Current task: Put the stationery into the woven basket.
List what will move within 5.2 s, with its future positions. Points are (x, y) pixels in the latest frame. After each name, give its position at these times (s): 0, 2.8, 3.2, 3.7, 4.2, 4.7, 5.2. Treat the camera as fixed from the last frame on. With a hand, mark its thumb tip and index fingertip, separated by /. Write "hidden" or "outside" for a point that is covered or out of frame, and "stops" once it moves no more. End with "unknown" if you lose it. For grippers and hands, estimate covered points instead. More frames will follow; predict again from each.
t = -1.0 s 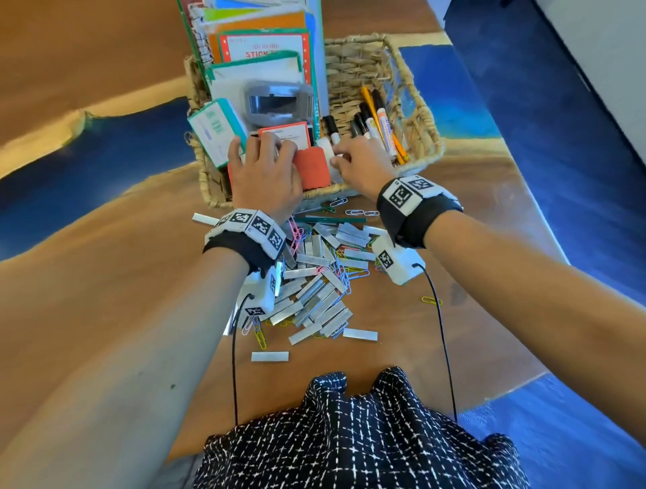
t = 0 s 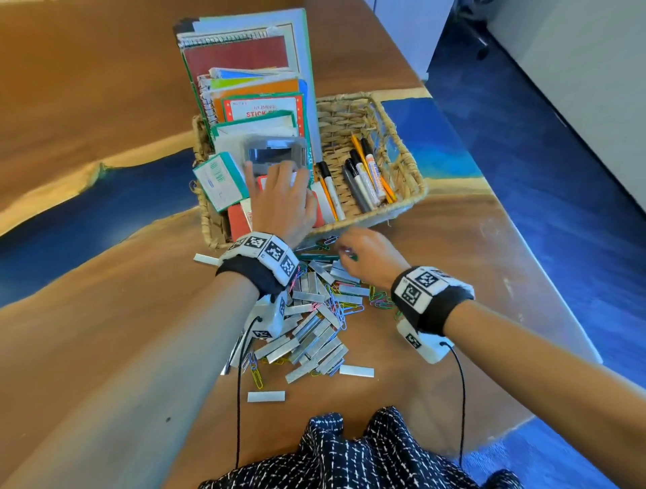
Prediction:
dark green pen: (323, 256) (372, 156) stops
silver staple strip: hidden hidden (343, 275) (354, 257) hidden hidden hidden
left hand: (305, 190)/(303, 182) (351, 164)/(356, 165) (306, 160)/(310, 150) (312, 190)/(298, 159) (321, 194)/(316, 180) (325, 199)/(333, 185) (336, 196)/(336, 176)
right hand: (342, 248)/(337, 248) (363, 242)/(365, 245) (361, 275)/(329, 258) (358, 271)/(338, 243) (336, 180)/(342, 189) (354, 204)/(361, 209) (354, 237)/(359, 239)

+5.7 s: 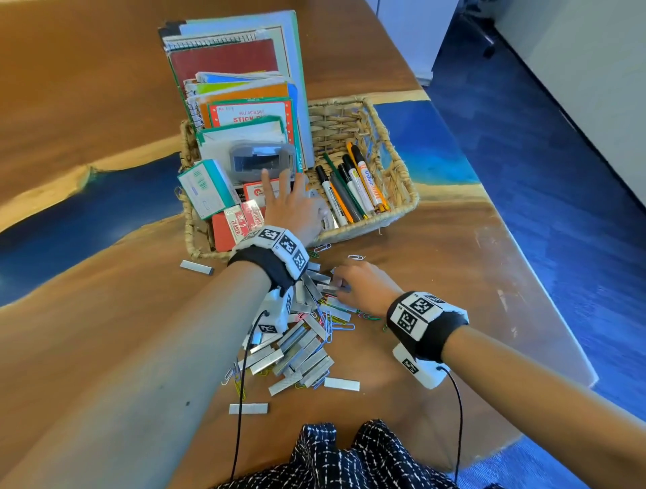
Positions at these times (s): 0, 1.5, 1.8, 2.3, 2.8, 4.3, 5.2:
silver staple strip: hidden (357, 272) (362, 275) (354, 180) (333, 217) hidden hidden
silver staple strip: (342, 279) (342, 279) (342, 279) (342, 279) (342, 279) (332, 201) hidden
left hand: (320, 207)/(320, 207) (321, 205)/(313, 204) (322, 202)/(314, 200) (316, 203)/(310, 198) (317, 204)/(311, 196) (319, 203)/(312, 195) (319, 201)/(315, 200)
right hand: (337, 288)/(335, 284) (362, 266)/(362, 265) (361, 276)/(361, 268) (350, 184)/(350, 163) (337, 206)/(333, 196) (343, 203)/(337, 199) (332, 284)/(337, 278)

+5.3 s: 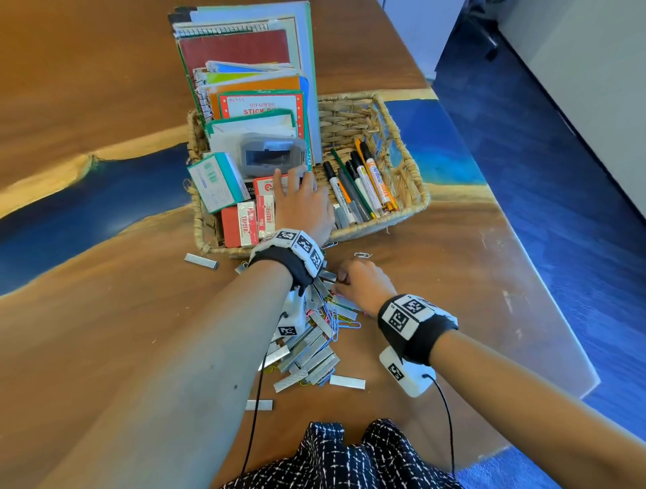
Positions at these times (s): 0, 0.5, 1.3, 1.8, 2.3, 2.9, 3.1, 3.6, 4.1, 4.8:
silver staple strip: (338, 281) (347, 279) (352, 205) hidden hidden hidden hidden hidden hidden hidden
silver staple strip: hidden hidden (326, 277) (327, 276) (337, 265) (352, 206) hidden hidden hidden hidden
silver staple strip: hidden hidden hidden (327, 286) (327, 286) (327, 286) (327, 286) (326, 283) (333, 247) (342, 212)
left hand: (329, 196)/(325, 195) (328, 197)/(322, 194) (326, 198)/(321, 190) (318, 185)/(311, 167) (297, 187)/(284, 165) (298, 190)/(283, 172) (297, 191)/(281, 174) (299, 190)/(282, 171) (298, 191)/(282, 173) (297, 191)/(281, 176)
right hand: (334, 283)/(342, 278) (348, 285)/(346, 275) (357, 196)/(358, 191) (333, 275)/(332, 272) (346, 264)/(342, 258) (360, 199)/(358, 197) (355, 207)/(355, 210) (326, 284)/(333, 274) (337, 249)/(346, 246) (349, 201)/(347, 205)

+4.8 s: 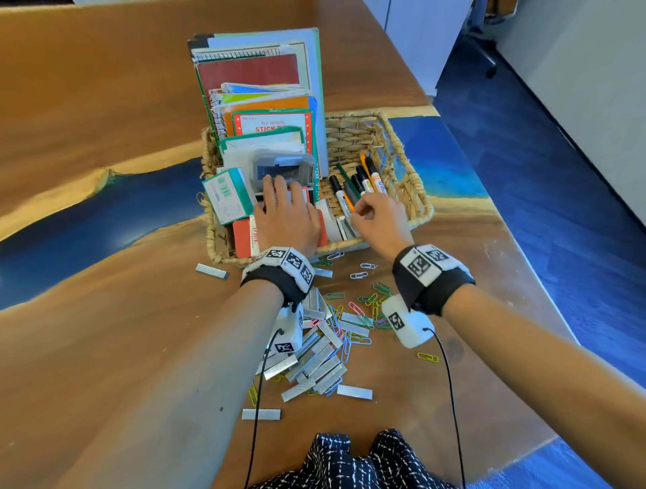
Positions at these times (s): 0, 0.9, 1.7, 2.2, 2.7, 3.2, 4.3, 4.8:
green and white box: (229, 196) (229, 196) (229, 196) (237, 181) (233, 179) (230, 183) stops
silver staple strip: hidden (319, 297) (353, 215) hidden hidden hidden hidden hidden
silver staple strip: (323, 272) (323, 272) (323, 272) (323, 272) (318, 282) (345, 195) hidden hidden
silver staple strip: hidden hidden (324, 303) (324, 303) (324, 303) (324, 303) (318, 301) (342, 208)
left hand: (306, 204)/(291, 190) (308, 203)/(293, 184) (306, 194)/(292, 177) (242, 190)/(213, 164) (247, 184)/(240, 165) (241, 186)/(237, 165) (236, 188)/(230, 167) (237, 188)/(230, 168)
right hand: (356, 213)/(355, 217) (320, 299)/(319, 294) (361, 209)/(357, 204) (326, 269)/(318, 257) (327, 287)/(328, 279) (354, 200)/(353, 195) (318, 304)/(326, 302) (342, 212)/(346, 214)

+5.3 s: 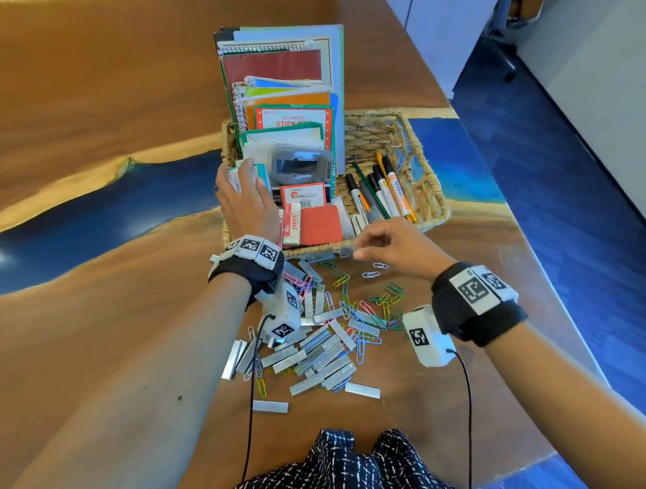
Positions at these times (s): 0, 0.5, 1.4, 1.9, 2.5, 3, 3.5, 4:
silver staple strip: (370, 320) (365, 289) (362, 221) hidden hidden hidden hidden hidden
silver staple strip: (364, 328) (364, 328) (364, 328) (364, 328) (355, 295) (364, 212) hidden hidden
left hand: (256, 181)/(250, 161) (254, 181)/(250, 161) (256, 181)/(248, 161) (255, 181)/(248, 160) (254, 181)/(250, 160) (256, 182)/(250, 161) (261, 187)/(245, 158) (267, 191)/(246, 160)
right hand: (352, 253)/(352, 253) (367, 281)/(363, 280) (368, 216)/(373, 223) (367, 311)/(362, 311) (360, 305)/(358, 295) (369, 206)/(370, 196) (339, 275)/(334, 274) (333, 277)/(324, 262)

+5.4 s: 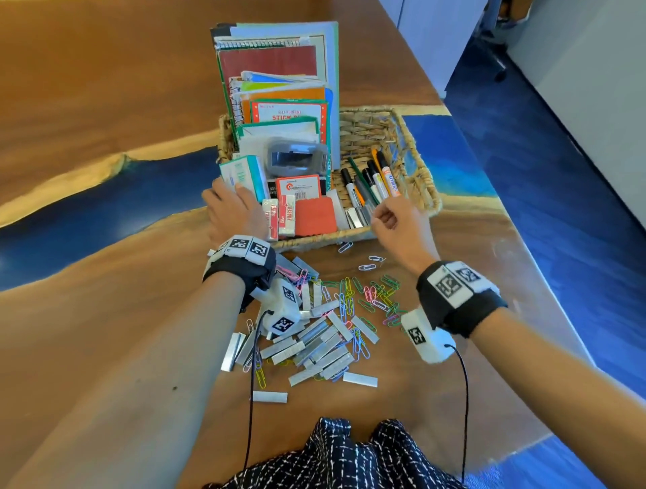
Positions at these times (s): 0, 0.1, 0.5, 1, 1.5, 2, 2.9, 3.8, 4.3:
silver staple strip: (364, 329) (364, 329) (361, 325) (358, 228) (350, 214) hidden hidden hidden hidden
left hand: (235, 186)/(222, 185) (234, 188)/(221, 186) (234, 193)/(223, 188) (234, 191)/(224, 191) (234, 190)/(225, 192) (234, 190)/(224, 189) (234, 191)/(222, 188) (224, 247)/(221, 247) (276, 269)/(268, 280)
right hand: (374, 217)/(371, 220) (368, 257)/(365, 262) (371, 327)/(376, 332) (361, 244)/(364, 235) (351, 217)/(343, 209) (352, 196)/(348, 203) (332, 219)/(335, 216) (372, 202)/(365, 207) (383, 211)/(381, 225)

